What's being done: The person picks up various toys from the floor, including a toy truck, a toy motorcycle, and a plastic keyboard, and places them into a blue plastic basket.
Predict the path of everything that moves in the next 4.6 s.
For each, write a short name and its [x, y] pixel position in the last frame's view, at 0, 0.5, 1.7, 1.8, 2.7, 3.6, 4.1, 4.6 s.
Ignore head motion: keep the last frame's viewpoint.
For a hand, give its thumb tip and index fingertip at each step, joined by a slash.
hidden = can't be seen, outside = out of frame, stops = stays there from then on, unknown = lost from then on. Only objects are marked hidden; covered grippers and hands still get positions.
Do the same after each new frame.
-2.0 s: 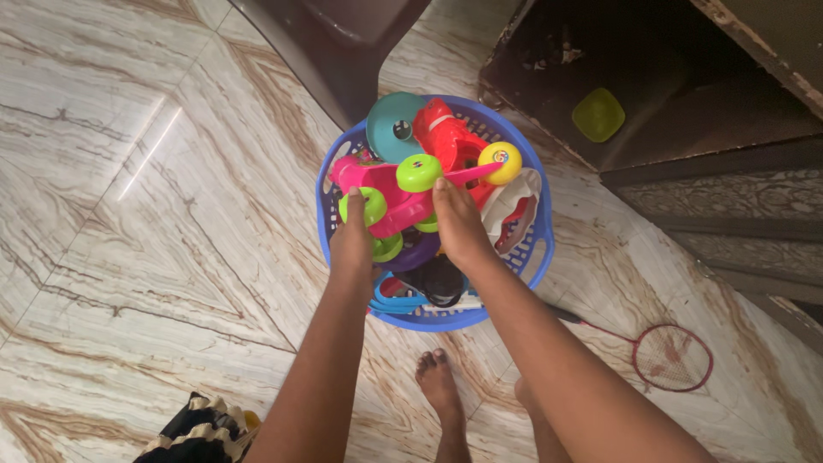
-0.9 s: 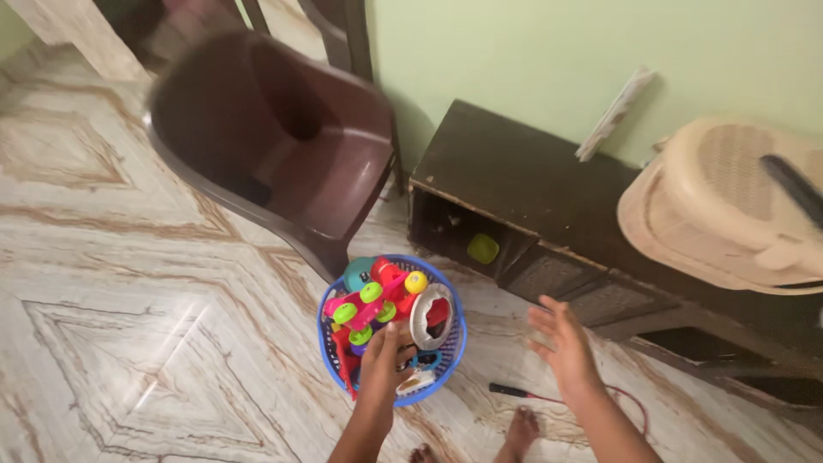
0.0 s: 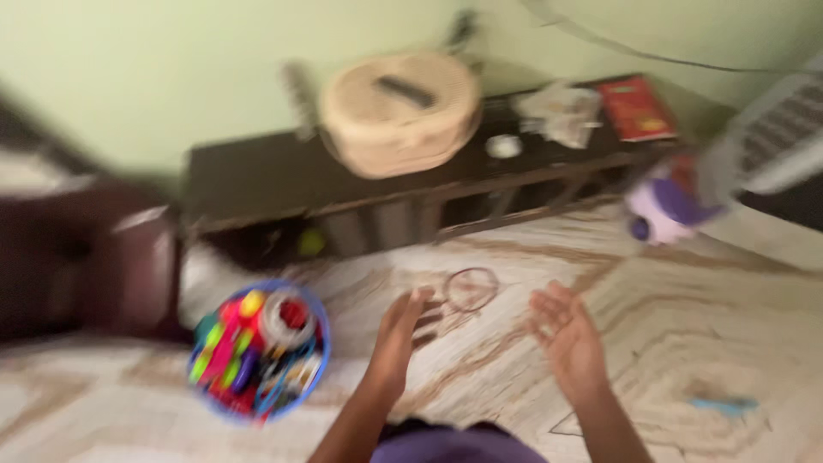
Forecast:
left hand: [416, 294]/[433, 293] [579, 324]/[589, 334] outside outside outside outside outside outside
right hand: [577, 301]/[549, 289] [756, 410]/[718, 380] outside outside outside outside outside outside

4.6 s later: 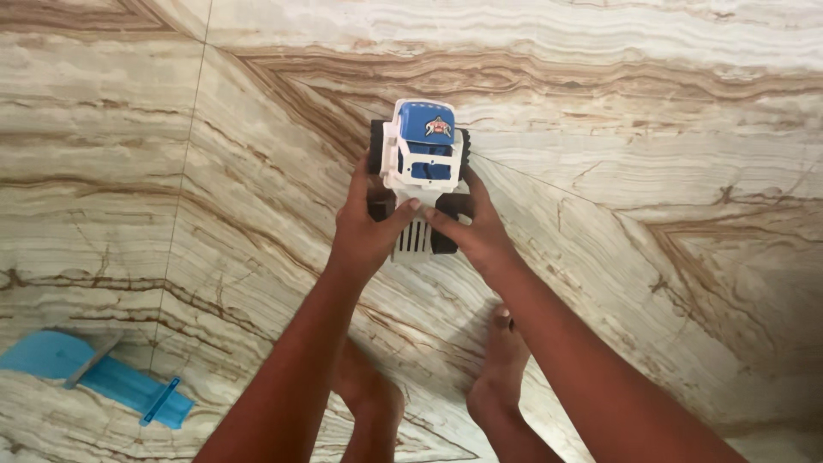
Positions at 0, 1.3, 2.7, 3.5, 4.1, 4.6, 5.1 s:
left hand: [416, 201]/[374, 148] [297, 411]/[227, 274] unknown
right hand: [428, 213]/[462, 168] [364, 388]/[428, 279] outside/[9, 327] unknown

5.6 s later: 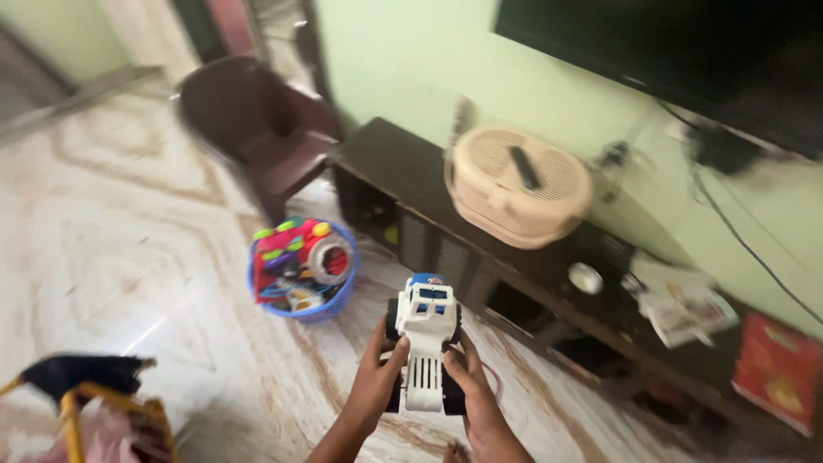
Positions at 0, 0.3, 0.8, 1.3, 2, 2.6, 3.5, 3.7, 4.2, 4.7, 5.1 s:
white and blue toy truck: [426, 338] [387, 293] [329, 266] [273, 245] [248, 216] [266, 207] [272, 200] [271, 200] [268, 200] [272, 201] [278, 212]
left hand: [405, 343]/[387, 314] [371, 303]/[347, 287] [326, 288]/[300, 286] [278, 272]/[258, 276] [259, 247]/[239, 238] [276, 240]/[257, 222] [286, 232]/[278, 214] [284, 231]/[277, 211] [275, 233]/[262, 216] [277, 239]/[268, 224] [273, 239]/[264, 222]
right hand: [446, 355]/[451, 328] [411, 302]/[411, 284] [356, 270]/[359, 258] [300, 257]/[312, 253] [278, 246]/[293, 244] [294, 252]/[311, 246] [302, 245]/[312, 246] [306, 247]/[306, 251] [303, 245]/[309, 246] [299, 243]/[303, 248] [304, 247]/[320, 250]

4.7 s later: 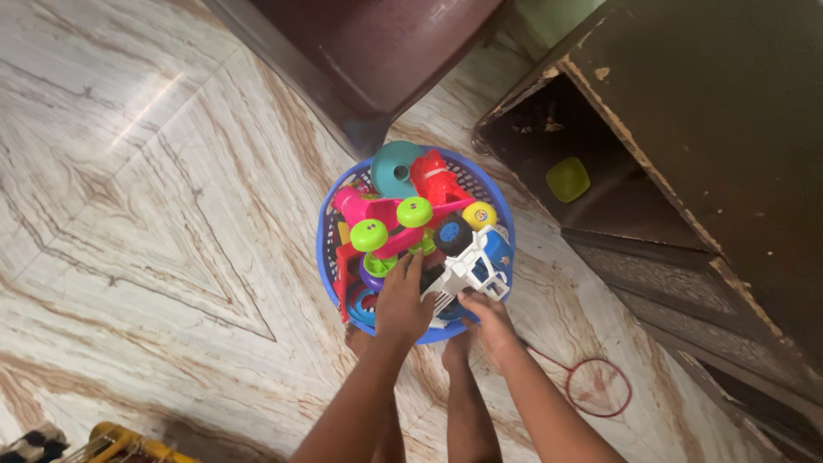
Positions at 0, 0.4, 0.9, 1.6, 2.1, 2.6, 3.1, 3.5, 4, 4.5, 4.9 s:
white and blue toy truck: [465, 269] [467, 285] [522, 390] [522, 390] hidden hidden hidden hidden hidden hidden hidden
left hand: [434, 298]/[417, 250] [438, 324]/[421, 272] [522, 414]/[521, 364] outside outside outside outside outside outside outside outside
right hand: [464, 296]/[461, 290] [476, 319]/[489, 304] [570, 432]/[560, 394] outside outside outside outside outside outside outside outside

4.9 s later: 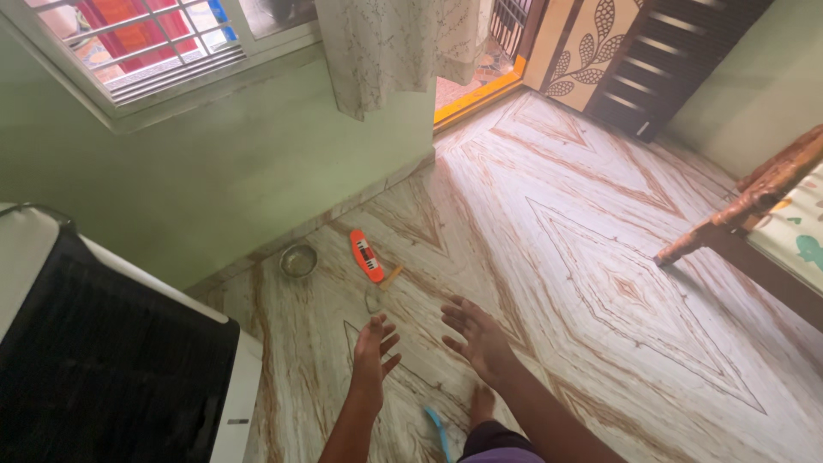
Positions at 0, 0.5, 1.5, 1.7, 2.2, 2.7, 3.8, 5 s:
orange toy keyboard: [368, 256] [368, 256] [368, 256] [368, 256] [442, 242] [470, 244] [481, 240] [432, 258]
wire loop tool with orange wooden handle: [388, 280] [388, 280] [388, 280] [388, 280] [388, 280] [388, 280] [473, 268] [409, 256]
left hand: [373, 318]/[383, 318] [394, 220]/[398, 227] [388, 211]/[385, 216] [399, 219]/[393, 220] [438, 246]/[429, 246] [459, 243]/[454, 244] [473, 266]/[468, 267] [418, 259]/[417, 261]
right hand: [467, 305]/[452, 300] [465, 201]/[450, 204] [454, 176]/[443, 183] [449, 178]/[441, 184] [457, 226]/[456, 227] [472, 237]/[476, 238] [471, 235]/[476, 235] [424, 249]/[424, 247]

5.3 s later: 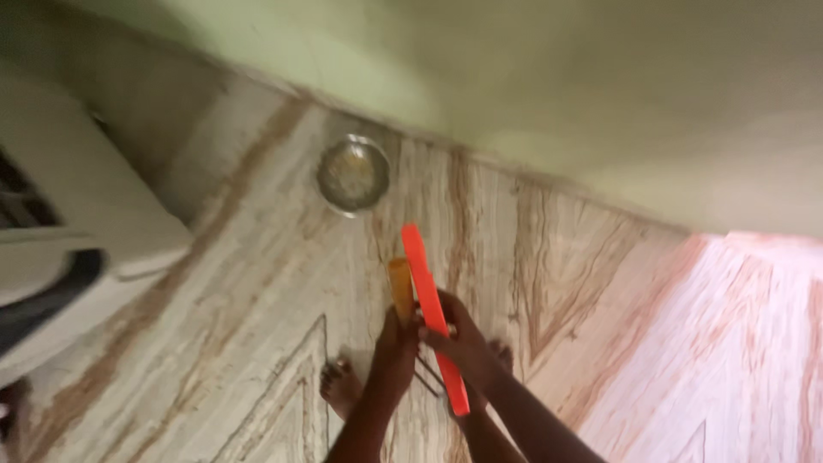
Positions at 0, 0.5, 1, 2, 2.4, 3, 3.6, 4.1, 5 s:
orange toy keyboard: [435, 319] [291, 329] outside outside outside hidden hidden hidden hidden
wire loop tool with orange wooden handle: [404, 298] [200, 352] outside outside outside hidden hidden hidden hidden
left hand: [415, 316]/[415, 302] [296, 324]/[312, 307] outside/[103, 438] outside outside outside unknown
right hand: [424, 333]/[430, 294] [302, 353]/[308, 294] outside/[131, 388] outside outside outside unknown

